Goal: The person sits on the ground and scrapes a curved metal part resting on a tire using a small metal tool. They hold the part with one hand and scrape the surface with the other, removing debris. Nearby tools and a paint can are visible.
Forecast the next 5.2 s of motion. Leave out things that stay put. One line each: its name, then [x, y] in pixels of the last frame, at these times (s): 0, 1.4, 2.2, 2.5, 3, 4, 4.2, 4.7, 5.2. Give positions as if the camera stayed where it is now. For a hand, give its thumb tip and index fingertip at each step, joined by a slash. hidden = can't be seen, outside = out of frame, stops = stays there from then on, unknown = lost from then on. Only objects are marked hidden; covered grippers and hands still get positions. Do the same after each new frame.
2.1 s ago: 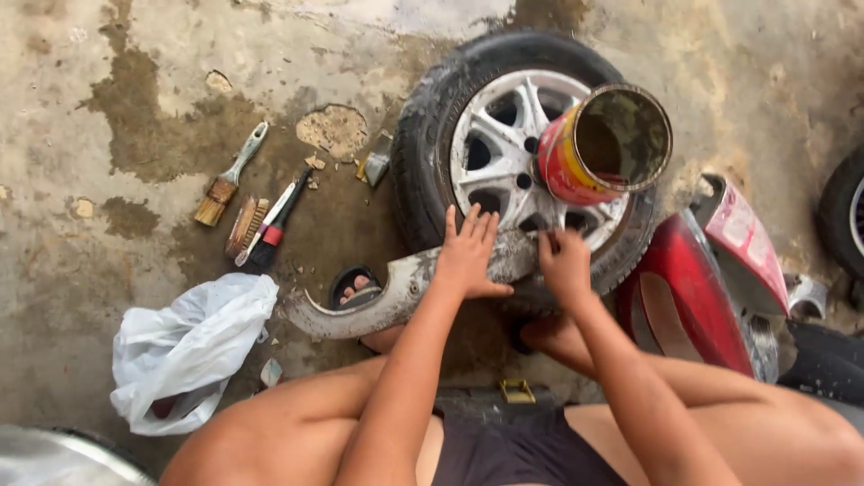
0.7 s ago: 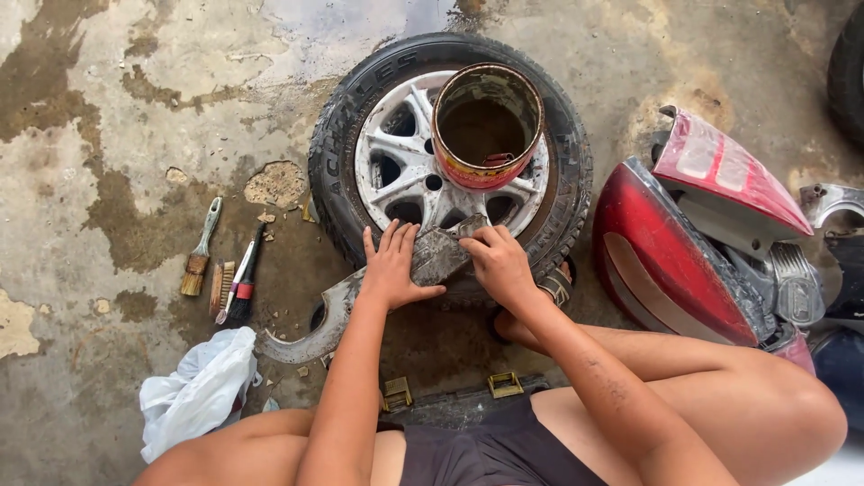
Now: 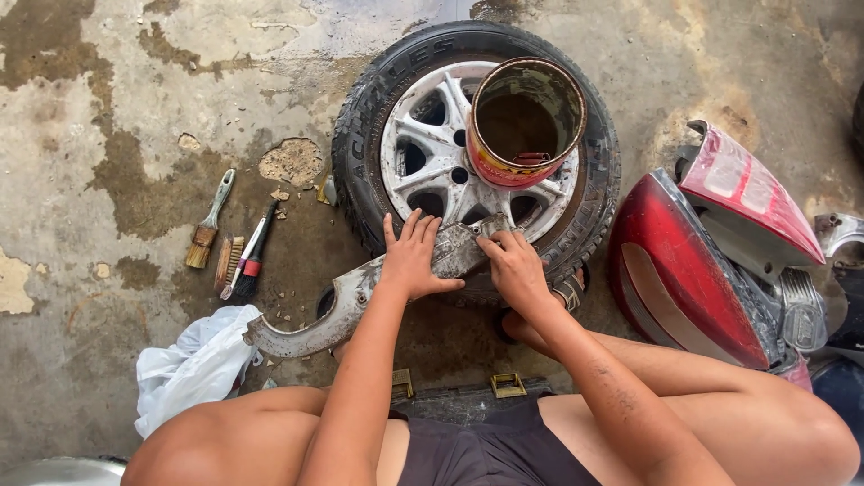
right hand: [495, 252]/[480, 242] [478, 242]/[470, 230] [486, 253]/[476, 240] [484, 251]/[475, 237] [483, 241]/[473, 227] [475, 232]/[475, 225] [481, 241]/[481, 229] [474, 228]/[473, 225] [474, 232]/[470, 228]

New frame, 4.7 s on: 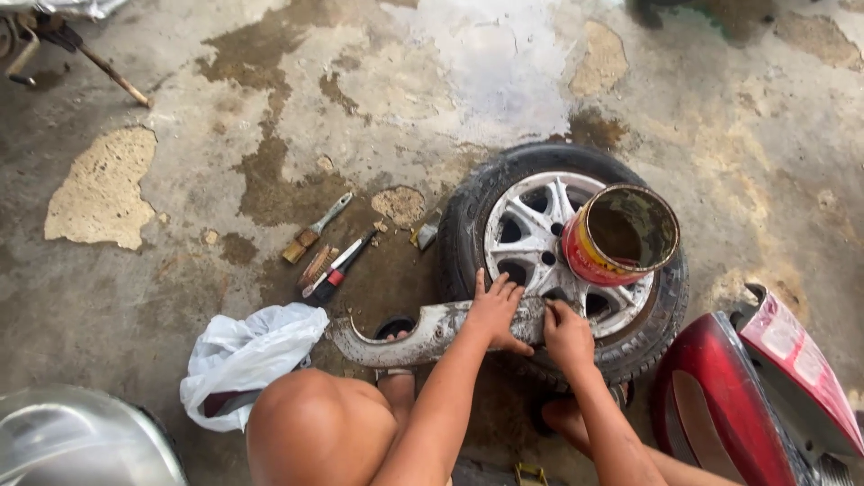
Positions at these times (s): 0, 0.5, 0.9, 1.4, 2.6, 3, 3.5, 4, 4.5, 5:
right hand: [548, 308]/[545, 306] [549, 311]/[544, 307] [546, 314]/[544, 312] [555, 313]/[550, 310] [563, 319]/[544, 303] [555, 305]/[554, 305] [559, 314]/[549, 307] [553, 322]/[541, 307] [563, 329]/[554, 309] [565, 330]/[557, 310]

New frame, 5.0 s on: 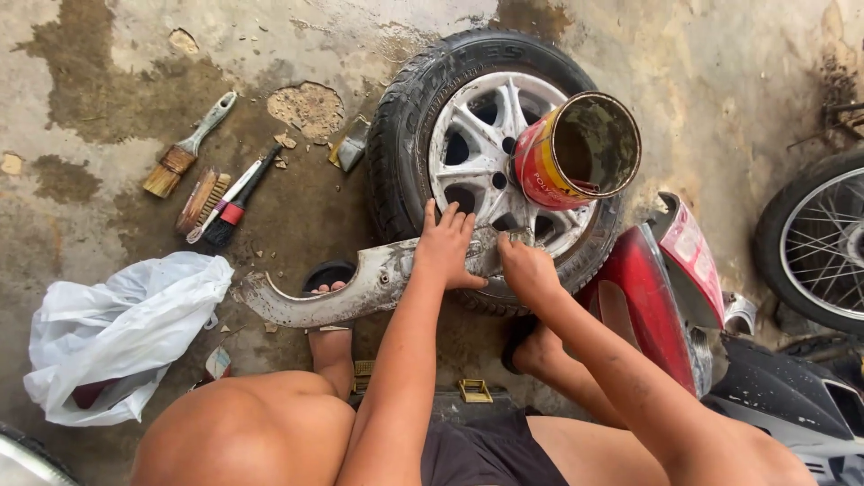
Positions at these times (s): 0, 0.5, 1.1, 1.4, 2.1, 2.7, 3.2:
right hand: [512, 257]/[505, 237] [510, 260]/[505, 239] [518, 234]/[515, 224] [513, 251]/[505, 238] [503, 246]/[503, 243] [504, 249]/[501, 239] [497, 249]/[492, 239]

